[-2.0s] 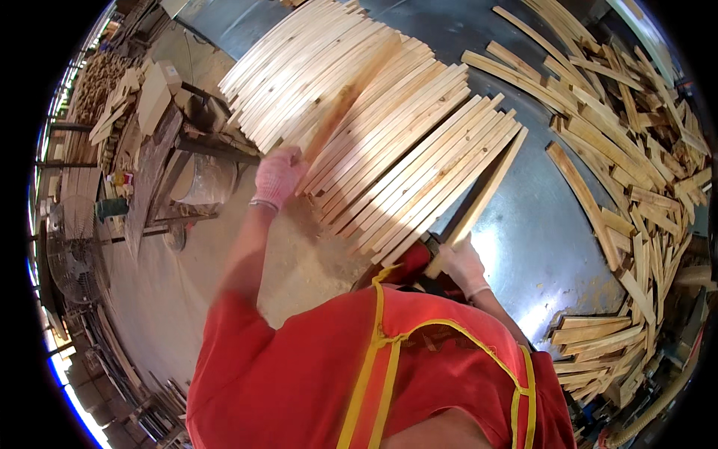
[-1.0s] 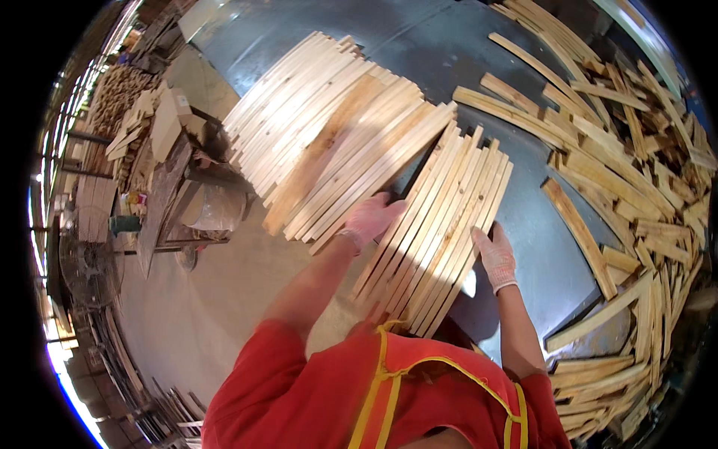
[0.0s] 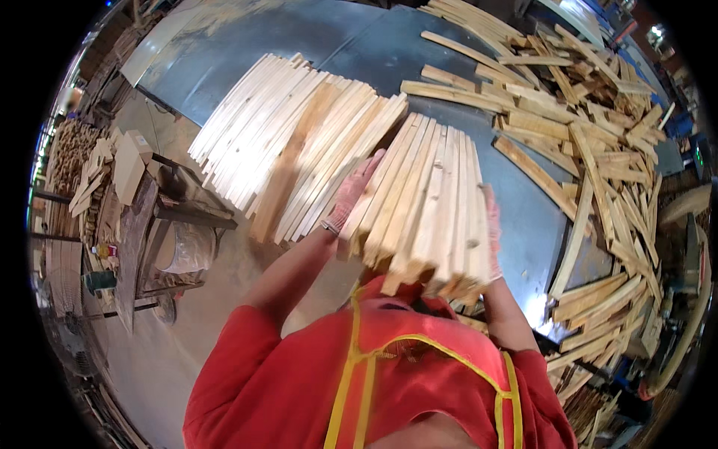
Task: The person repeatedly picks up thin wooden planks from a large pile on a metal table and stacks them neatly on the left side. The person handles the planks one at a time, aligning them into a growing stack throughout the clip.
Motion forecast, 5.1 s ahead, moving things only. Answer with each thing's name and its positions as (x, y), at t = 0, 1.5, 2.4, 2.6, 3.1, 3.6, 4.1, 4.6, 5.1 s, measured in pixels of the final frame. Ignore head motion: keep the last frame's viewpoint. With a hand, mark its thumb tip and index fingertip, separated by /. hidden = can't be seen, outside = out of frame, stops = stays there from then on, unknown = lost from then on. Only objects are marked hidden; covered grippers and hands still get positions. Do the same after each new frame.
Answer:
bundle of pale planks: (421, 202) (384, 201) (402, 211) (404, 208) (401, 181) (356, 137) (295, 109) stops
orange-brown plank: (538, 176) (538, 176) (538, 176) (538, 176) (538, 176) (538, 176) (538, 176) (514, 170) (421, 154)
bunch of long tan planks: (477, 97) (477, 97) (477, 97) (477, 97) (477, 97) (477, 97) (477, 97) (477, 97) (489, 112)
left hand: (383, 183)/(381, 150) (344, 273)/(341, 263) (340, 263)/(349, 267) (337, 270)/(333, 266) (409, 245)/(410, 217) (357, 201)/(364, 174) (296, 151)/(296, 128) (396, 192)/(408, 158) (392, 191)/(388, 170)
right hand: (485, 190)/(479, 183) (403, 198)/(421, 186) (475, 214)/(478, 216) (427, 221)/(437, 215) (424, 197)/(431, 198) (363, 149)/(370, 162) (379, 111)/(389, 101) (463, 172)/(467, 160) (524, 87)/(529, 87)

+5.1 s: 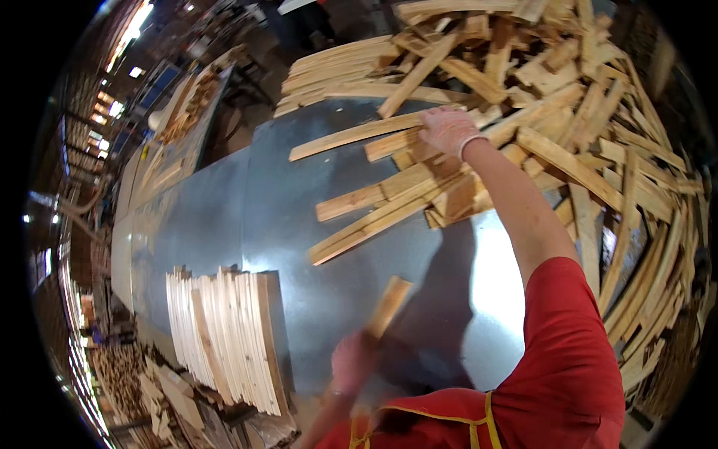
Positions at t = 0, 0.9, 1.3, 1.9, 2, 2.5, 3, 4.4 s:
orange-brown plank: (370, 331) (271, 361) (281, 383) (281, 383) (281, 383) hidden hidden hidden
bunch of long tan planks: (409, 191) (533, 241) (518, 218) stops
broad tan plank: hidden (578, 279) (578, 275) (476, 357) (456, 357) (277, 342) (276, 360) hidden
narrow tan plank: hidden (503, 352) (503, 352) (503, 352) (503, 352) (473, 306) (418, 321) (281, 340)
short tan plank: hidden (586, 220) (586, 220) (597, 259) (592, 257) (582, 260) (582, 260) (431, 276)
left hand: (376, 355)/(360, 336) (279, 354)/(264, 336) (341, 359)/(330, 334) (435, 376)/(448, 362) (415, 379)/(427, 369) (291, 384)/(279, 372) (383, 368)/(372, 343) (318, 371)/(292, 350)
right hand: (422, 135)/(427, 122) (497, 328)/(506, 310) (557, 304)/(578, 291) (514, 279)/(542, 262) (507, 272)/(541, 254) (454, 336)/(471, 311) (494, 350)/(529, 332) (438, 314)/(461, 286)

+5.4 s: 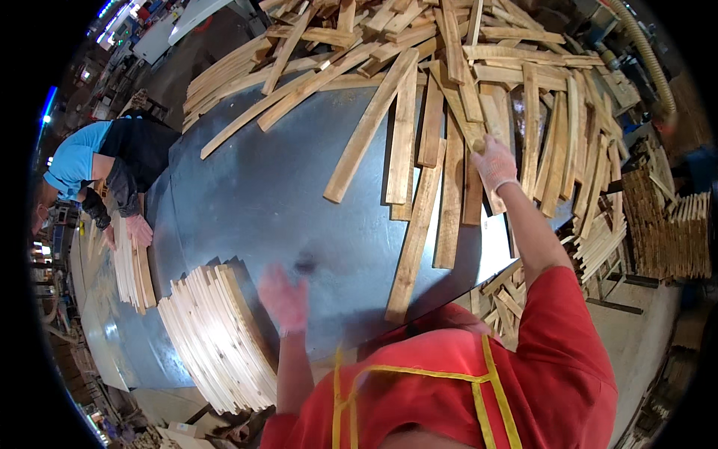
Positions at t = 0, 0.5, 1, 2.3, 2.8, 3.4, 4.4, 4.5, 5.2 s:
bunch of long tan planks: (387, 129) (405, 140) (380, 210) (268, 333) (268, 333) hidden hidden hidden hidden
long tan plank: (415, 233) (415, 233) (415, 233) (433, 239) (340, 271) (270, 329) hidden hidden hidden
pale flat plank: (501, 146) (501, 146) (501, 146) (505, 175) (392, 261) (275, 326) hidden hidden hidden
pair of tan planks: (460, 191) (460, 191) (460, 191) (460, 191) (460, 191) (460, 191) (407, 208) (413, 213) (299, 323)
thin golden plank: hidden hidden hidden (529, 132) hidden hidden (520, 142) (502, 158) (301, 320)
left hand: (301, 283)/(274, 262) (398, 181)/(368, 161) (376, 260)/(375, 242) (433, 316)/(422, 284) (356, 352)/(350, 326) (320, 385)/(302, 377) (394, 270)/(379, 251) (408, 273)/(392, 247) (325, 388)/(314, 388)
right hand: (474, 154)/(485, 139) (461, 153)/(471, 134) (381, 262)/(376, 237) (501, 193)/(514, 172) (398, 284)/(388, 265) (334, 278)/(334, 249) (508, 139)/(524, 132) (496, 156)/(497, 153) (324, 346)/(315, 327)

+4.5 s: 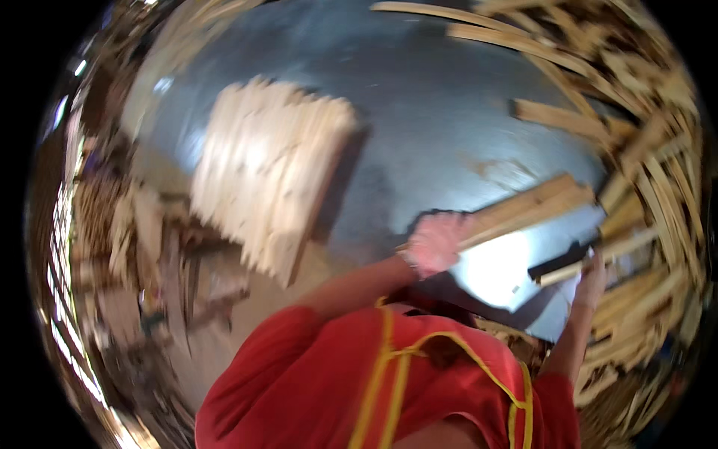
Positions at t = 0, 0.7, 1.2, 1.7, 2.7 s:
pair of tan planks: (505, 216) (334, 201) (328, 197) (328, 197) hidden
thin golden plank: (597, 256) (339, 201) (336, 201) (336, 201) hidden
rough-edged plank: (283, 187) (283, 187) (276, 188) (255, 150) hidden
slim tan plank: (567, 120) (567, 120) (567, 120) (567, 120) (524, 173)
left hand: (454, 252)/(463, 221) (297, 269)/(289, 260) (249, 261)/(260, 259) (241, 237)/(247, 235) (476, 207)/(483, 181)
right hand: (594, 249)/(596, 248) (333, 237)/(341, 216) (388, 257)/(402, 237) (463, 231)/(465, 217) (431, 227)/(427, 220)

